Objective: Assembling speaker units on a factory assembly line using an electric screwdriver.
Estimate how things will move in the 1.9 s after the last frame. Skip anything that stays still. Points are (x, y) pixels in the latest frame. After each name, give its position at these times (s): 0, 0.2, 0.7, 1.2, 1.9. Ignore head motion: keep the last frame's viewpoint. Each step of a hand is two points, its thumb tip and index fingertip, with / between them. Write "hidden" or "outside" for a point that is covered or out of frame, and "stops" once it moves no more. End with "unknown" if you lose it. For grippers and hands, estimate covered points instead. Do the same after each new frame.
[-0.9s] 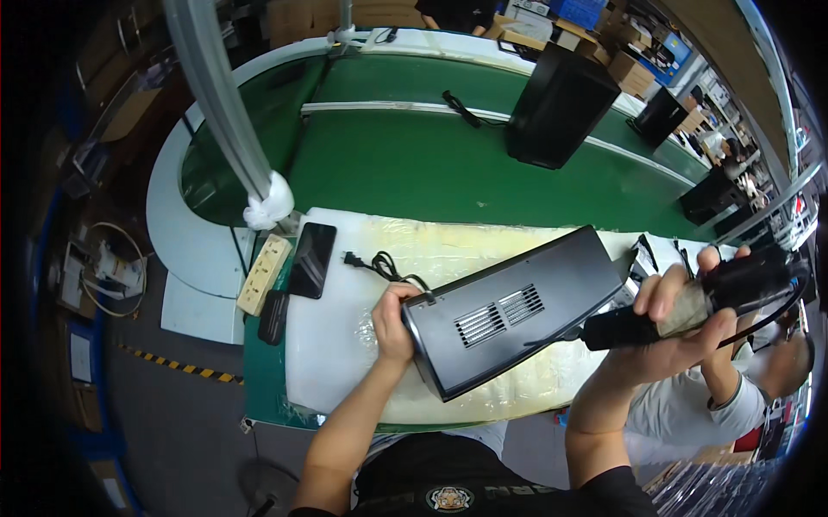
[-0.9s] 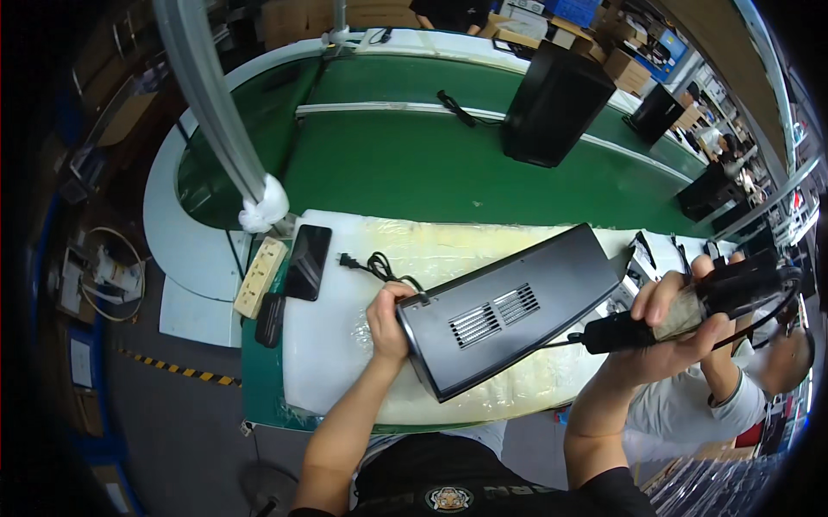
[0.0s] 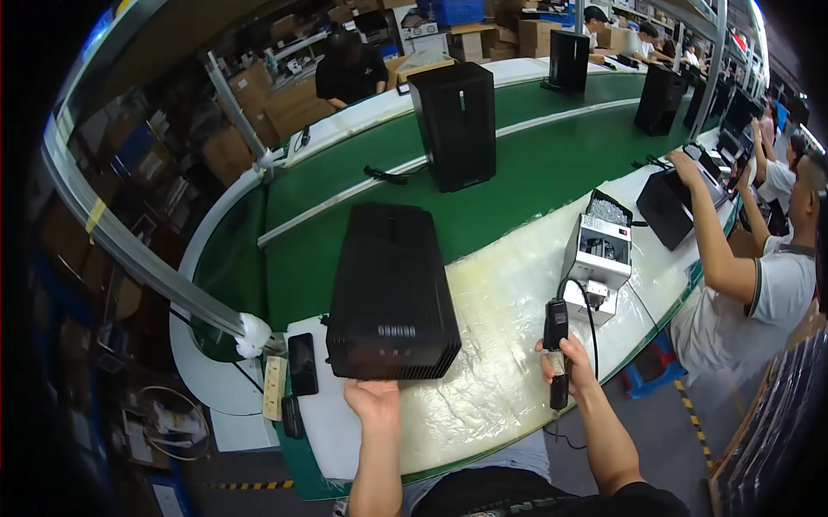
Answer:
black speaker unit with power cord: (392, 295) (393, 278) (360, 195) (369, 188) (369, 188)
black electric screwdriver: (556, 354) (549, 356) (541, 358) (537, 352) (528, 285)
left hand: (353, 366)/(361, 343) (364, 336)/(371, 310) (327, 220)/(338, 202) (395, 327)/(399, 322) (397, 329)/(405, 328)
right hand: (564, 340)/(549, 337) (555, 343)/(540, 339) (545, 346)/(531, 340) (529, 342)/(525, 330) (459, 280)/(461, 258)

